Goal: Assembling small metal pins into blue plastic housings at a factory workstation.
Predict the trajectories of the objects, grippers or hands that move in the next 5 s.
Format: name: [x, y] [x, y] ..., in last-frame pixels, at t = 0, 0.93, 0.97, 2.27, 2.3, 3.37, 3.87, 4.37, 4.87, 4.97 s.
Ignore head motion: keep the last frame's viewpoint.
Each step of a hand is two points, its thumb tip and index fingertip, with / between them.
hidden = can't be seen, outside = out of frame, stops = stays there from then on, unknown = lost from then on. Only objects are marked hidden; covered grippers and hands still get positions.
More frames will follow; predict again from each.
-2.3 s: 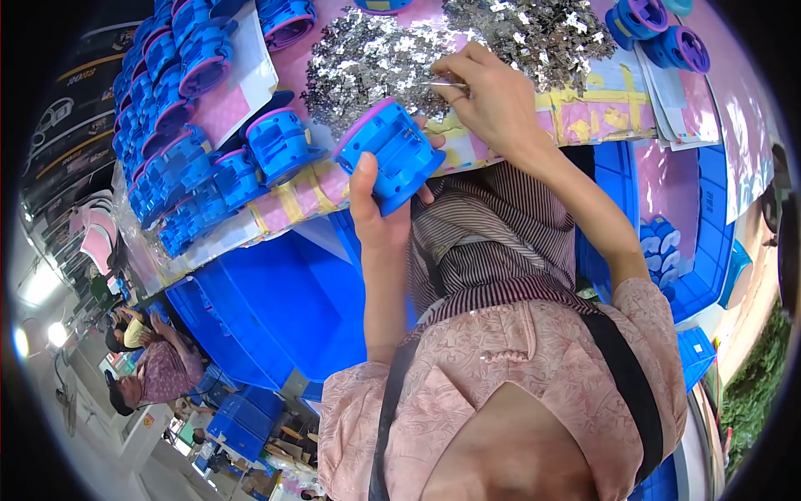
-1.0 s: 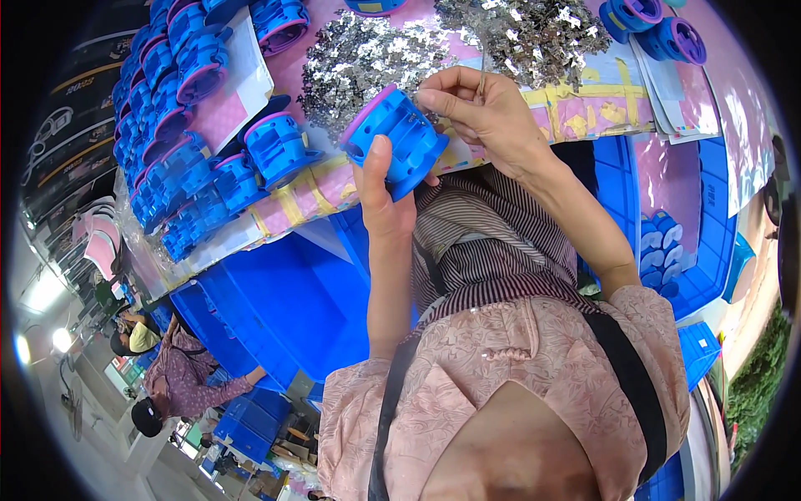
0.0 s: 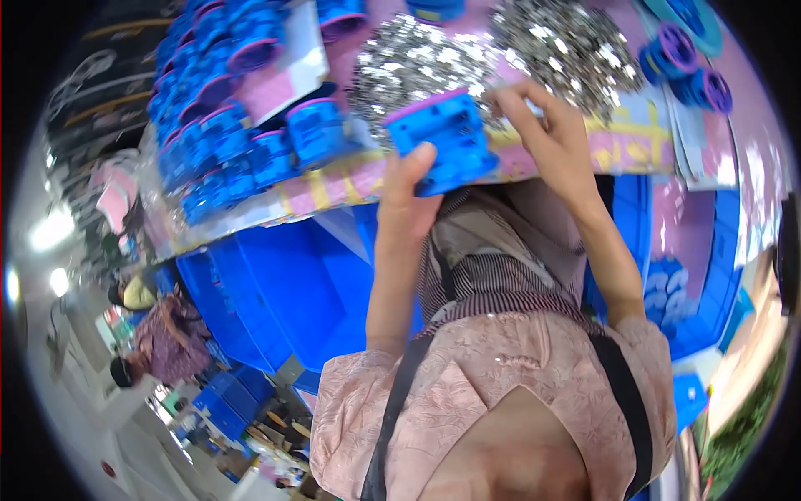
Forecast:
blue plastic housing with pink rim: [441, 142] [260, 100] [261, 100] [256, 89] [257, 85] [267, 96] stops
blue plastic housing with pink rim: [434, 8] [434, 8] [434, 8] [434, 8] outside [446, 140] [438, 134] [444, 130] [455, 128] [484, 154]
left hand: [431, 148]/[437, 114] [243, 99]/[221, 102] [242, 106]/[216, 112] [296, 93]/[241, 68] [297, 91]/[242, 66] [419, 119]/[439, 113] [443, 121]/[401, 101] [392, 130]/[410, 96] [411, 118]/[420, 100] [422, 127]/[440, 107]
right hand: [502, 106]/[488, 102] [478, 155]/[470, 165] [477, 156]/[469, 167] [439, 14]/outside [432, 1]/outside [481, 164]/[494, 176] [483, 138]/[480, 125] [499, 126]/[488, 123] [503, 157]/[500, 72] [489, 205]/[484, 89]

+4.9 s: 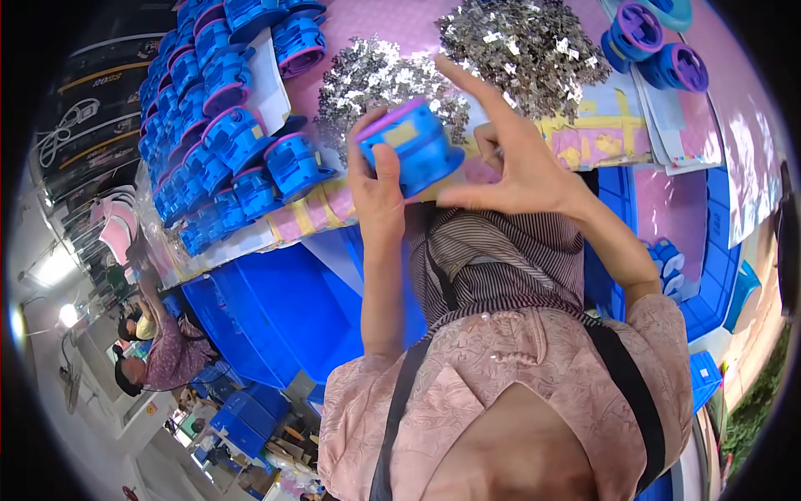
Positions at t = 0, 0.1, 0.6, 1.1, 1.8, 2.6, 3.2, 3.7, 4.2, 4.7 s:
blue plastic housing with pink rim: [409, 148] [434, 174] [427, 215] [427, 195] [435, 170] [437, 188] [398, 176] [393, 158] [393, 156] [409, 160]
thin metal hand tool: hidden hidden hidden hidden hidden hidden [462, 111] [461, 118] [465, 108] [480, 101]
left hand: [366, 144]/[380, 120] [378, 151]/[399, 125] [350, 180]/[416, 166] [390, 176]/[443, 153] [375, 148]/[437, 130] [361, 180]/[438, 156] [345, 172]/[414, 132] [341, 156]/[402, 116] [366, 149]/[398, 119] [401, 153]/[400, 125]
right hand: [457, 171]/[446, 84] [450, 219]/[427, 107] [450, 246]/[421, 144] [494, 152]/[439, 132] outside/[577, 2] [452, 200]/[452, 127] [452, 98]/[455, 90] [432, 115]/[425, 103] [434, 109]/[429, 99] [428, 128]/[431, 118]

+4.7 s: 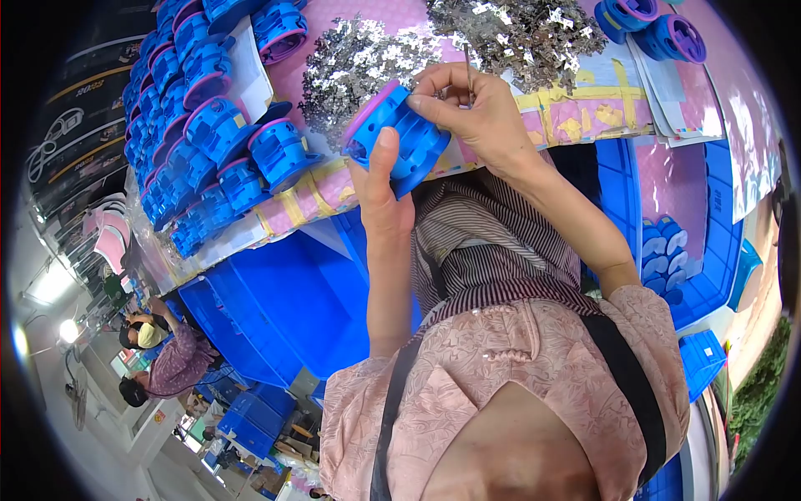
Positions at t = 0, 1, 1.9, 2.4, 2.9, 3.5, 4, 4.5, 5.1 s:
blue plastic housing with pink rim: [398, 138] [409, 153] [425, 151] [430, 151] [415, 151] [419, 155] [424, 163] [425, 164] [387, 217]
thin metal hand tool: [469, 75] hidden [491, 163] [493, 170] [500, 159] [507, 146] [505, 137] [503, 128] hidden
left hand: [388, 133]/[386, 106] [396, 145]/[401, 111] [441, 150]/[403, 112] [451, 151]/[402, 113] [376, 146]/[423, 110] [412, 147]/[415, 121] [447, 173]/[411, 116] [415, 171]/[422, 122] [311, 251]/[307, 260]
right hand: [416, 106]/[419, 96] [475, 106]/[483, 97] [462, 135]/[457, 118] [460, 140]/[453, 122] [475, 111]/[470, 96] [460, 135]/[454, 122] [460, 148]/[465, 134] [454, 155]/[451, 133] [398, 221]/[398, 204]

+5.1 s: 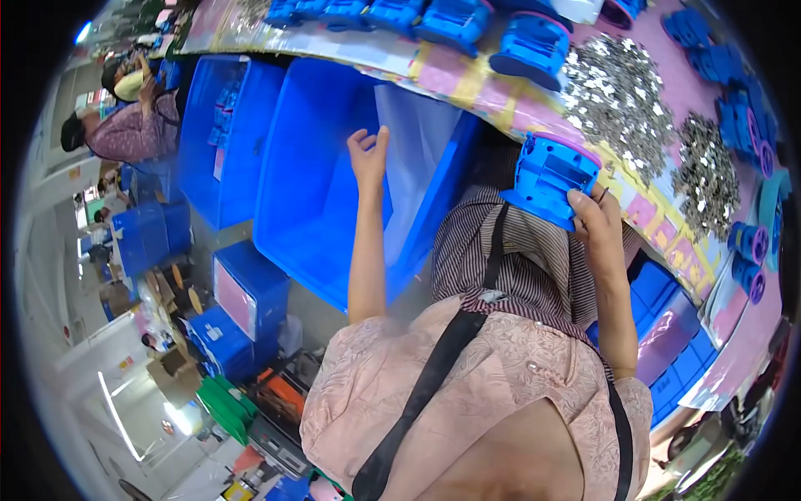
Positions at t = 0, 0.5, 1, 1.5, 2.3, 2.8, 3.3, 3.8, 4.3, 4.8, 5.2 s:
blue plastic housing with pink rim: [552, 180] [516, 194] [481, 208] [464, 212] [456, 214] [447, 216] [450, 215] [443, 217] [444, 218] [440, 198] [403, 147]
white foam liner sheet: [411, 157] [421, 156] [418, 166] [362, 169] [356, 168] [355, 164] [374, 170] [375, 176] [367, 169] [369, 154] [369, 154]
left hand: [390, 129]/[367, 131] [435, 167]/[414, 155] [412, 179]/[408, 172] [327, 150]/[321, 148] [320, 160]/[321, 165] [406, 182]/[400, 175] [407, 187]/[388, 173] [327, 189]/[316, 182] [459, 162]/[464, 150] [418, 198]/[416, 198] [399, 145]/[402, 136]
right hand: [574, 195]/[559, 180] [527, 200]/[526, 198] [487, 213]/[489, 203] [474, 215]/[478, 206] [463, 218]/[466, 208] [454, 218]/[458, 209] [457, 216]/[462, 208] [450, 219]/[453, 210] [450, 220]/[454, 212] [448, 201]/[451, 190] [424, 181]/[442, 158]

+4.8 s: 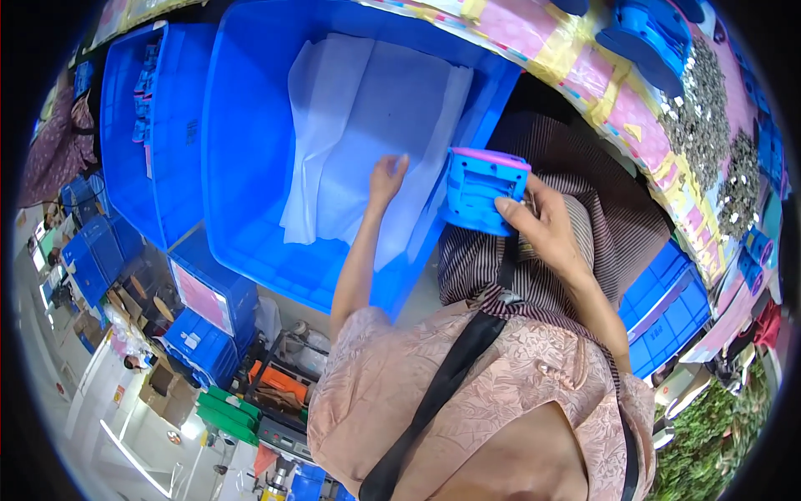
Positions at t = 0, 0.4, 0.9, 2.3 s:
blue plastic housing with pink rim: [484, 190] [408, 109] hidden hidden
blue plastic housing with pink rim: [648, 38] [648, 38] [648, 38] [508, 140]
thin metal hand tool: hidden [491, 182] [597, 214] [559, 199]
left hand: [407, 162]/[400, 159] [407, 107]/[401, 91] [439, 89]/[438, 84] [488, 120]/[458, 76]
right hand: [503, 201]/[494, 177] [470, 171]/[484, 133] [582, 180]/[574, 172] [549, 165]/[585, 124]

